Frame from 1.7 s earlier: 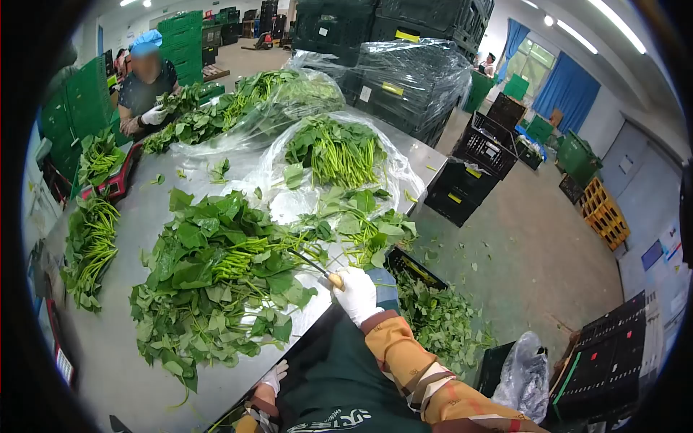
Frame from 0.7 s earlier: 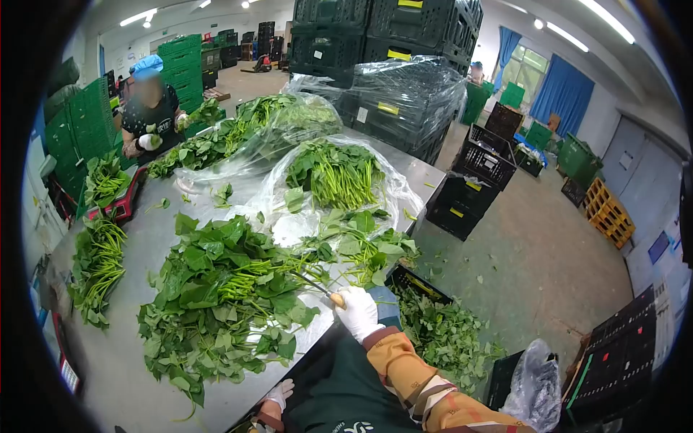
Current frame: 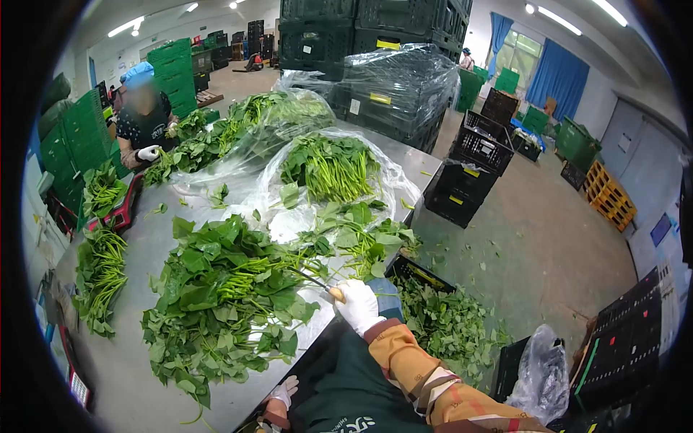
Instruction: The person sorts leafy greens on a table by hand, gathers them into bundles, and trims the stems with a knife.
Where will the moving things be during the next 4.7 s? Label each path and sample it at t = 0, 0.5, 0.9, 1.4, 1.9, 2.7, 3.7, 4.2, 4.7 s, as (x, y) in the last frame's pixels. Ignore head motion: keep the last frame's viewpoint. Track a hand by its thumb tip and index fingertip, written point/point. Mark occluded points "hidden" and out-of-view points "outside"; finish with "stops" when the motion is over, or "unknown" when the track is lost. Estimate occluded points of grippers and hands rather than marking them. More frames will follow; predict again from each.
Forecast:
knife with wooden handle: (322, 285) (335, 255) (297, 261) stops
bunch of leafy greens: hidden hidden (213, 285) (186, 288) (218, 247) (201, 343) (199, 366) stops
left hand: (279, 375)/(287, 373) (285, 380)/(292, 375) (290, 381)/(294, 377) (291, 385)/(294, 381) (296, 378)/(297, 375) (234, 355)/(236, 339) (228, 363)/(243, 365) stops
right hand: (336, 297)/(339, 291) (339, 264)/(340, 257) (252, 282)/(246, 274) (215, 293)/(218, 293) (252, 255)/(258, 270) (254, 357)/(252, 356) (261, 272)/(260, 264) (291, 251)/(290, 246) (306, 238)/(299, 238)

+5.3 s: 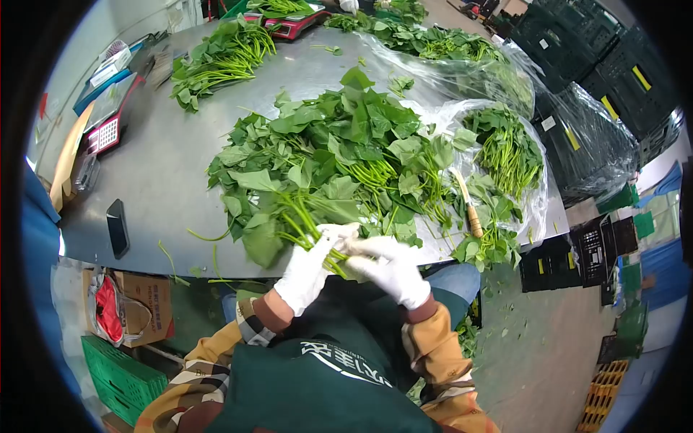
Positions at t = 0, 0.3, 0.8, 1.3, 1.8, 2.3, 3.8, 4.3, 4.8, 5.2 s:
bunch of leafy greens: (295, 216) (284, 212) (293, 213) (349, 208) (323, 215) (297, 219) (239, 194) (227, 211) (228, 208) (234, 198)
left hand: (335, 232)/(346, 229) (319, 229)/(336, 225) (330, 235)/(346, 235) (372, 234)/(381, 220) (356, 256)/(356, 243) (330, 236)/(336, 223) (236, 216)/(246, 236) (245, 223)/(246, 241) (242, 219)/(252, 220) (248, 213)/(263, 205)
right hand: (356, 262)/(354, 248) (432, 199)/(439, 192) (470, 199)/(467, 198) (369, 249)/(371, 236) (364, 237)/(366, 234) (336, 246)/(346, 217) (374, 186)/(378, 174) (380, 166)/(377, 169) (402, 191)/(395, 188) (395, 220)/(385, 213)

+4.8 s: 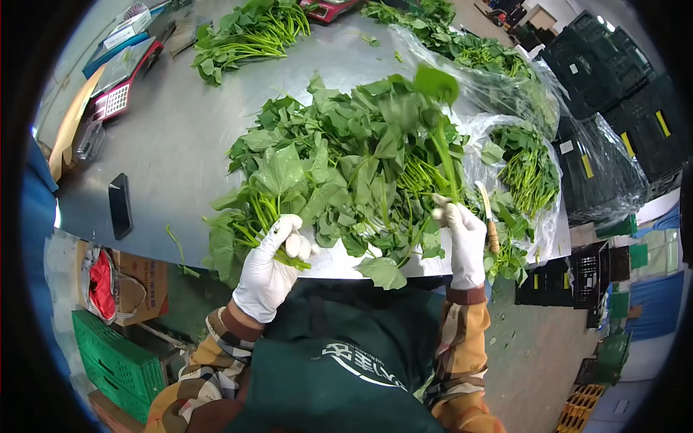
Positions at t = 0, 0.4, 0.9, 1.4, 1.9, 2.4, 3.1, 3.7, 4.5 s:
bunch of leafy greens: (266, 208) (281, 201) (306, 211) (252, 183) (236, 181) (236, 183) (240, 186) (216, 184) (238, 194)
left hand: (282, 222)/(294, 225) (296, 221)/(315, 212) (331, 242)/(339, 214) (270, 215)/(287, 201) (258, 209)/(272, 198) (268, 210)/(279, 194) (301, 222)/(304, 209) (265, 212)/(269, 206) (275, 212)/(283, 204)
right hand: (446, 208)/(437, 203) (440, 238)/(428, 227) (367, 279)/(366, 262) (300, 223)/(300, 192) (402, 190)/(406, 182) (450, 195)/(438, 191) (385, 233)/(375, 228) (367, 179)/(375, 169) (377, 219)/(363, 218)

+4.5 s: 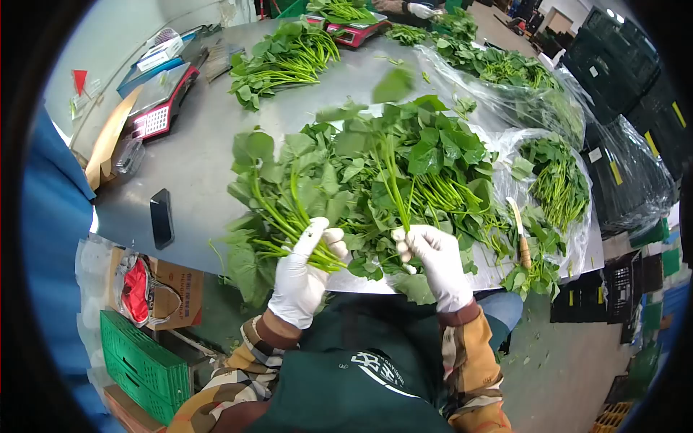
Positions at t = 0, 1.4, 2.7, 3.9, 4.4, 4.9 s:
bunch of leafy greens: (281, 211) (339, 211) (256, 201) (287, 204) (294, 206) (315, 209)
left hand: (315, 228)/(322, 221) (382, 268)/(380, 260) (274, 211)/(280, 220) (303, 221)/(312, 214) (325, 232)/(326, 223) (362, 247)/(360, 233)
right hand: (409, 235)/(397, 234) (398, 252)/(400, 238) (430, 221)/(432, 221) (484, 200)/(472, 192) (452, 216)/(443, 205) (386, 259)/(377, 248)

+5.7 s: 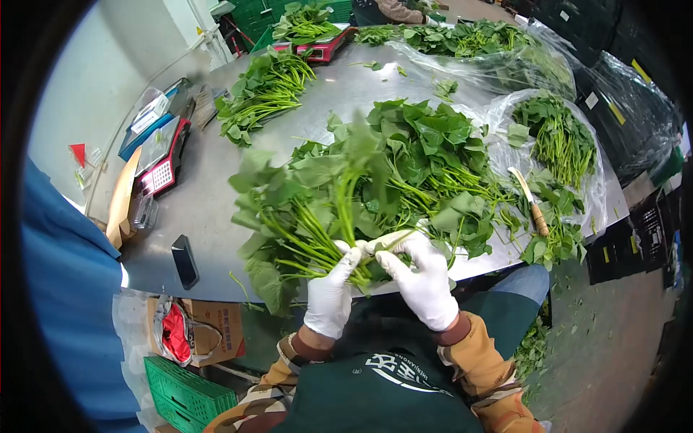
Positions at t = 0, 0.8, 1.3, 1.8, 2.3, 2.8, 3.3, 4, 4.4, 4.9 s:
bunch of leafy greens: (306, 222) (378, 224) (364, 222) (277, 206) (261, 212) (297, 214) (336, 214) (267, 200) (289, 188) (290, 197)
left hand: (356, 252)/(349, 248) (389, 266)/(392, 252) (380, 249)/(382, 232) (293, 228)/(302, 213) (295, 237)/(302, 221) (328, 237)/(332, 228) (379, 248)/(369, 229) (315, 227)/(316, 215) (308, 239)/(312, 217) (318, 241)/(319, 224)
right hand: (383, 259)/(389, 256) (407, 249)/(408, 254) (417, 261)/(418, 248) (485, 213)/(481, 204) (427, 189)/(428, 187) (446, 203)/(440, 198) (392, 256)/(401, 244) (541, 221)/(529, 209) (444, 193)/(449, 182) (492, 157)/(480, 157)

